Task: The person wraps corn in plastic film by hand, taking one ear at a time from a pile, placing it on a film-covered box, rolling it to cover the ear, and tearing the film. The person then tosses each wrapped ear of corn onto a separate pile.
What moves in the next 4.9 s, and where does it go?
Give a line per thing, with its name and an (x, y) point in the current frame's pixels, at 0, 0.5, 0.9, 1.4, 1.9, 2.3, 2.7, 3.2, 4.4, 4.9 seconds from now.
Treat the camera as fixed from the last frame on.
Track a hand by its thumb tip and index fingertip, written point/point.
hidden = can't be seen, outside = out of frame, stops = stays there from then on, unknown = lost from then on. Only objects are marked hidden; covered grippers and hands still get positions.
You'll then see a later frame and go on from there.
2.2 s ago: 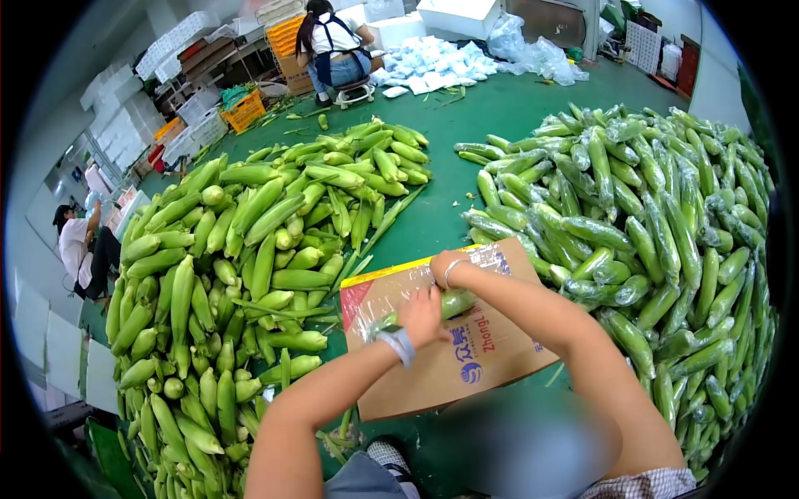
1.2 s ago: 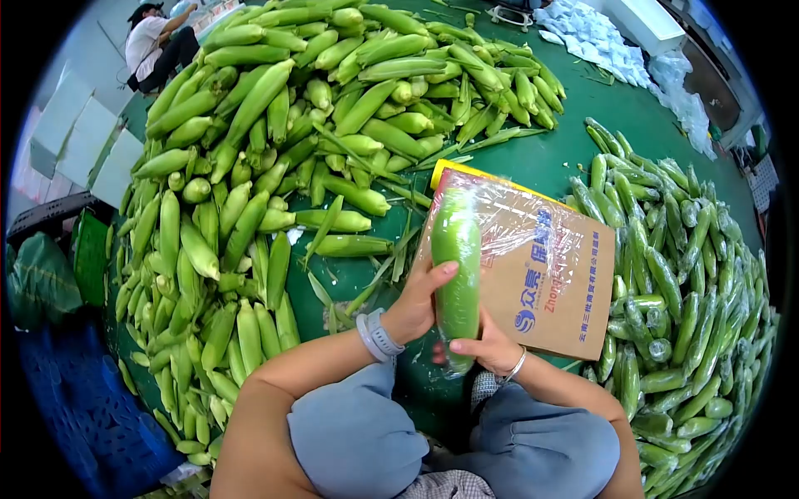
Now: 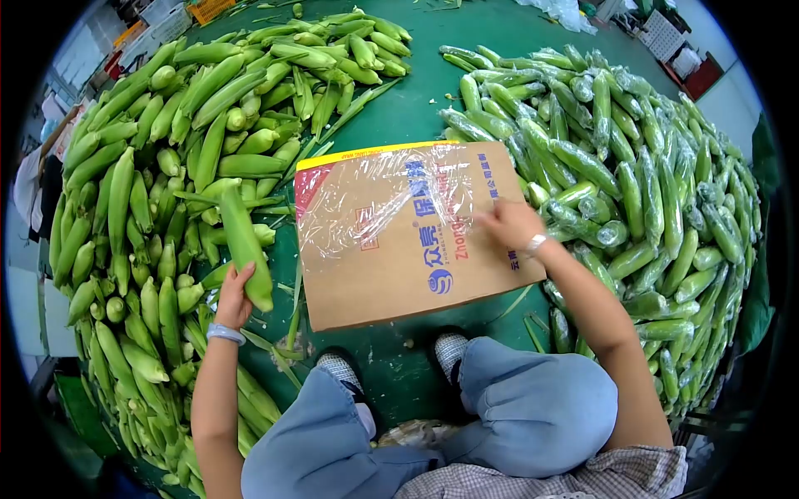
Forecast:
green ear of corn: (246, 247) (427, 177) (398, 181) (392, 184) (417, 320) (424, 307) (412, 228) (418, 323) (385, 297) (675, 159)
clear plastic film: (393, 200) (418, 176) (388, 198) (372, 205) (387, 236) (392, 227) (378, 192) (389, 210) (380, 201) (380, 201)
left hand: (256, 265)/(255, 252) (405, 205)/(398, 167) (267, 227)/(259, 220) (346, 249)/(331, 233) (339, 378)/(332, 382) (401, 365)/(396, 355) (418, 274)/(410, 215) (391, 341)/(402, 316) (353, 289)/(363, 309) (263, 265)/(269, 269)
right hand: (484, 215)/(503, 214) (507, 154)/(498, 158) (399, 197)/(391, 160) (406, 199)/(389, 169) (434, 331)/(408, 301) (417, 323)/(401, 283) (411, 170)/(412, 157) (417, 183)/(416, 175) (447, 281)/(433, 267) (659, 197)/(674, 190)

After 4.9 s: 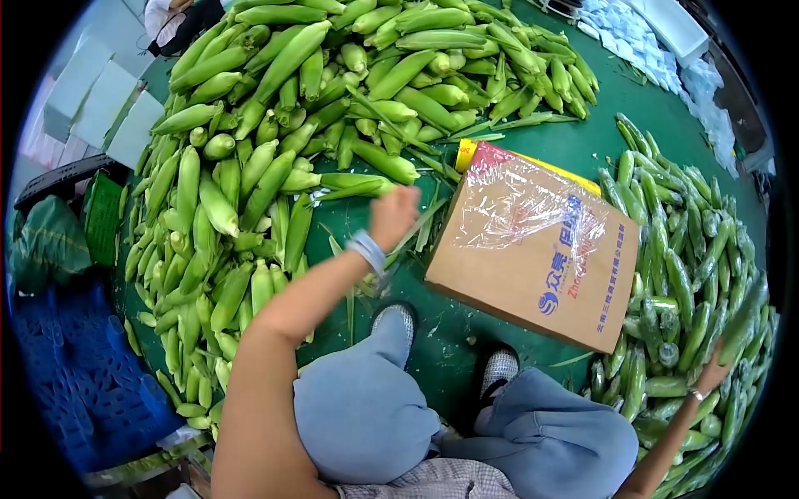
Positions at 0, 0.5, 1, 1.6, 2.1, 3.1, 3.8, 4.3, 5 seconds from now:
green ear of corn: (353, 185) (362, 189) (520, 163) (553, 209) (523, 293) (487, 352) (498, 265) (664, 305) hidden
clear plastic film: (524, 210) (524, 210) (545, 217) (528, 204) (541, 241) (531, 210) (534, 202) (534, 202) (552, 203)
left hand: (413, 196)/(412, 203) (350, 197)/(363, 176) (506, 182)/(512, 146) (517, 245)/(518, 229) (489, 276)/(480, 289) (465, 343)/(485, 336) (513, 242)/(495, 199) (402, 253)/(413, 268) (214, 196)/(222, 208)
right hand: (716, 346)/(728, 349) (600, 298)/(612, 279) (586, 281)/(586, 292) (564, 222)/(574, 196) (541, 319)/(547, 289) (577, 219)/(576, 212) (492, 330)/(491, 309) (662, 341)/(677, 337) (590, 262)/(602, 277)

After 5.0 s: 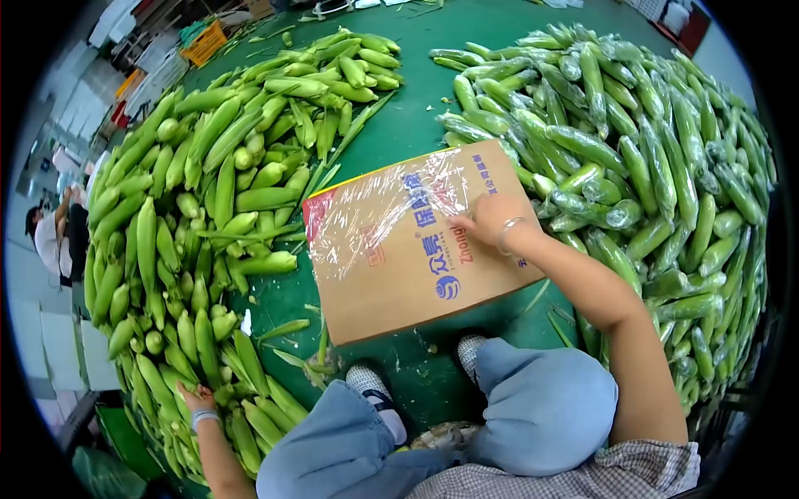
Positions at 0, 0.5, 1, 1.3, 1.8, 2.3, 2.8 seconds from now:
green ear of corn: (187, 399) (382, 194) (391, 195) (385, 199) (393, 209) (415, 299) (405, 194)
clear plastic film: (387, 202) (423, 195) (381, 196) (375, 213) (380, 218) (397, 234) (394, 188)
left hand: (177, 380)/(190, 383) (361, 238)/(347, 213) (378, 247)/(364, 233) (347, 288)/(339, 289) (346, 272)/(338, 267) (384, 334)/(377, 335) (403, 231)/(385, 182)
right hand: (457, 222)/(486, 220) (499, 204)/(503, 218) (391, 212)/(376, 178) (397, 209)/(386, 182) (408, 218)/(404, 189) (416, 311)/(397, 285) (402, 163)/(398, 154)

